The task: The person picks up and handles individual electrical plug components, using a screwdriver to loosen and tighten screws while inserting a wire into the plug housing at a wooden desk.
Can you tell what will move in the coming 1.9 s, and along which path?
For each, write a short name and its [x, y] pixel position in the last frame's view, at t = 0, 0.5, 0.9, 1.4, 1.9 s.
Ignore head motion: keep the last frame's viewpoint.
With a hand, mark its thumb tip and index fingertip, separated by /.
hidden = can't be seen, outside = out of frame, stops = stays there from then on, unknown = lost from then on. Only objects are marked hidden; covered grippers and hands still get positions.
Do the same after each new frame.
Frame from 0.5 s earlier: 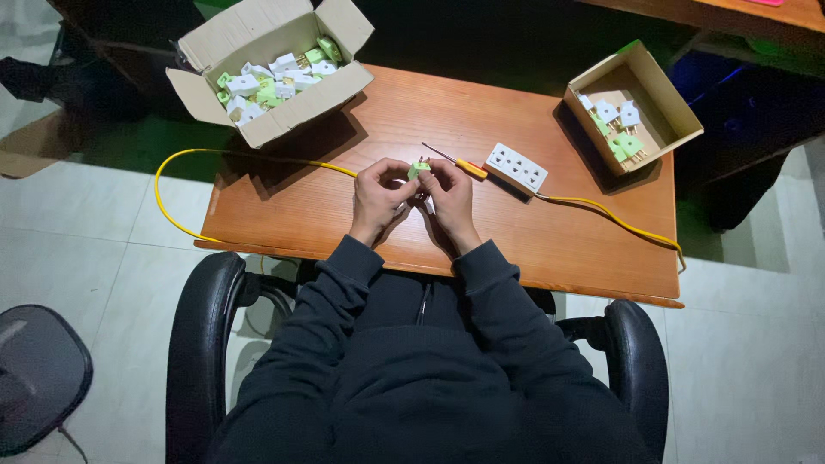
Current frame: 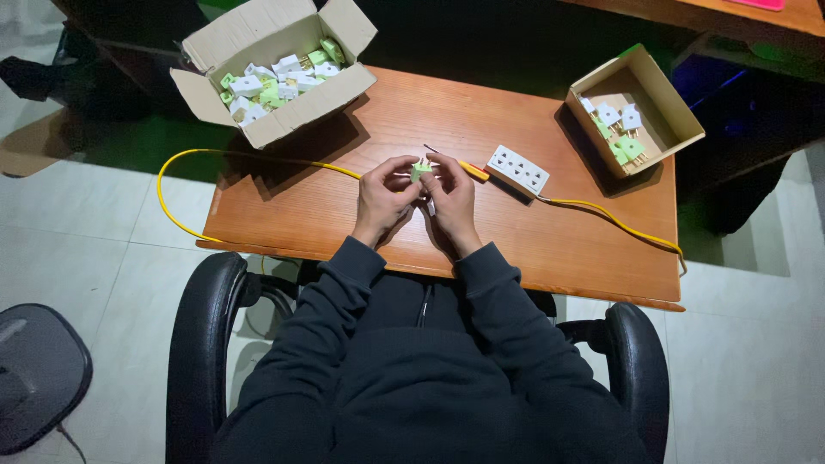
yellow-handled screwdriver: [459, 164] [459, 164] [459, 165] [457, 185] [454, 191]
right hand: [421, 171]/[428, 152] [423, 173]/[427, 157] [462, 181]/[464, 166] [463, 190]/[456, 184] [454, 198]/[450, 190]

